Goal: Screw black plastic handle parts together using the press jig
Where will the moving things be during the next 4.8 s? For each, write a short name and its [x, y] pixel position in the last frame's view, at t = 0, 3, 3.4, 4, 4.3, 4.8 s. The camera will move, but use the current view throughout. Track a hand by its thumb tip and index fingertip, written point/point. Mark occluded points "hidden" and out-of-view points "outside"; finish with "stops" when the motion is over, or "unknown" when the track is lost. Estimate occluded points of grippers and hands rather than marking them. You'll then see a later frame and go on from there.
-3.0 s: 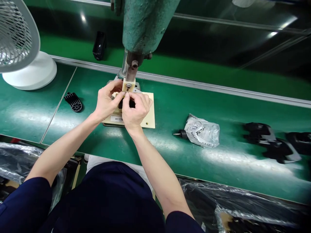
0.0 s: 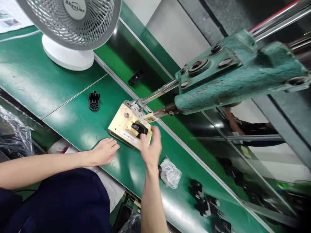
black plastic clamp bracket: [140, 128] [178, 204] [168, 201] [135, 184] [136, 183] [141, 185]
long black plastic handle housing: hidden hidden [163, 212] [134, 183] [133, 188] [137, 174]
right hand: [140, 133]/[147, 123] [166, 198]/[152, 192] [161, 200]/[151, 205] [123, 188]/[122, 186] [129, 186]/[127, 193] [125, 187]/[125, 184]

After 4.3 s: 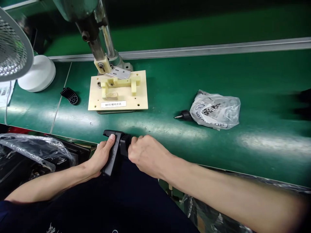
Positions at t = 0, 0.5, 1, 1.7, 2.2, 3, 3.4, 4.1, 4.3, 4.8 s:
black plastic clamp bracket: [125, 145] [132, 147] [151, 139] [227, 6] stops
long black plastic handle housing: [113, 151] [118, 137] [125, 132] [203, 11] stops
black plastic clamp bracket: [70, 96] [70, 96] [70, 96] [70, 96] [70, 96] [70, 96] [72, 96] [88, 125] [93, 128] [130, 125]
black knob screw: [184, 116] [184, 116] [184, 116] [184, 116] [184, 116] [185, 115] [166, 134] [106, 137] [110, 139] [141, 127]
left hand: [116, 130]/[114, 148] [120, 129]/[117, 140] [125, 130]/[127, 133] [121, 135]/[125, 130] [120, 137]/[125, 135] [73, 94]/[59, 84] [74, 93]/[71, 92] [92, 123]/[85, 116] [97, 127]/[90, 120] [122, 142]/[118, 125]
right hand: [138, 151]/[137, 159] [130, 153]/[133, 151] [129, 153]/[130, 136] [203, 28]/[200, 29] [231, 110]/[221, 114] [183, 115]/[175, 111] [157, 126]/[154, 126] [96, 142]/[99, 136] [101, 141]/[113, 133] [141, 122]/[133, 118]

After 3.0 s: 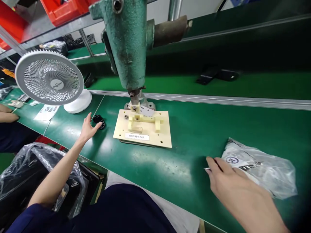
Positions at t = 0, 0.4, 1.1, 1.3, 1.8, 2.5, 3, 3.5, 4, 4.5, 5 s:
black plastic clamp bracket: [99, 121] [101, 125] [118, 159] [121, 163] [154, 168] [134, 125] [138, 125] stops
black knob screw: [212, 168] [191, 187] [128, 174] [130, 176] [163, 171] [156, 146] [152, 131] stops
small metal fastener: hidden hidden hidden hidden hidden hidden hidden [300, 193] [178, 180] [167, 172] [160, 169]
left hand: [101, 122]/[91, 112] [101, 121]/[98, 120] [117, 155]/[113, 148] [121, 160]/[117, 152] [144, 184]/[141, 163] [121, 151]/[122, 141] [129, 165]/[132, 162] [134, 167]/[136, 163] [164, 176]/[169, 176] [162, 172]/[170, 174] [160, 163]/[159, 169]
right hand: [209, 169]/[199, 161] [181, 174]/[176, 173] [121, 177]/[121, 171] [124, 177]/[134, 170] [165, 166]/[154, 159] [136, 136]/[137, 127] [251, 174]/[243, 172] [303, 196]/[287, 185] [186, 181]/[187, 182] [169, 174]/[171, 167] [166, 174]/[162, 165]

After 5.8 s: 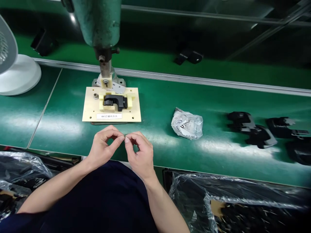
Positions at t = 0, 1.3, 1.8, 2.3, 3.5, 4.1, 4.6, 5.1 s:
black plastic clamp bracket: [114, 102] [114, 102] [114, 102] [114, 102] [114, 102] [114, 102] [114, 103] [106, 145]
small metal fastener: [124, 136] [106, 88] [107, 88] [107, 87] hidden hidden hidden hidden
left hand: [124, 136]/[125, 140] [107, 87]/[107, 79] [107, 87]/[106, 81] [107, 87]/[104, 83] [104, 92]/[107, 87] [85, 109]/[84, 99] [83, 129]/[86, 124] [92, 136]/[102, 135]
right hand: [127, 137]/[124, 141] [107, 89]/[104, 88] [109, 88]/[107, 89] [109, 84]/[109, 88] unknown

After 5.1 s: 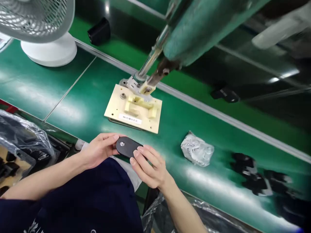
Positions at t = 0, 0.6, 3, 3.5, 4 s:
black plastic clamp bracket: [129, 147] [142, 162] [197, 187] [181, 189] [199, 187]
left hand: [120, 135]/[126, 136] [134, 157]/[135, 148] unknown
right hand: [132, 158]/[130, 161] [139, 174]/[142, 175] [203, 196]/[177, 161] [177, 193]/[179, 174] [190, 182]/[182, 174]

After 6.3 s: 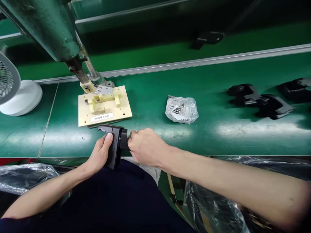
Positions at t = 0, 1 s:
black plastic clamp bracket: [125, 139] [132, 147]
long black plastic handle housing: [113, 145] [120, 142]
left hand: [114, 130]/[118, 140] [122, 133]/[121, 143]
right hand: [135, 146]/[135, 147] [132, 154]/[136, 151]

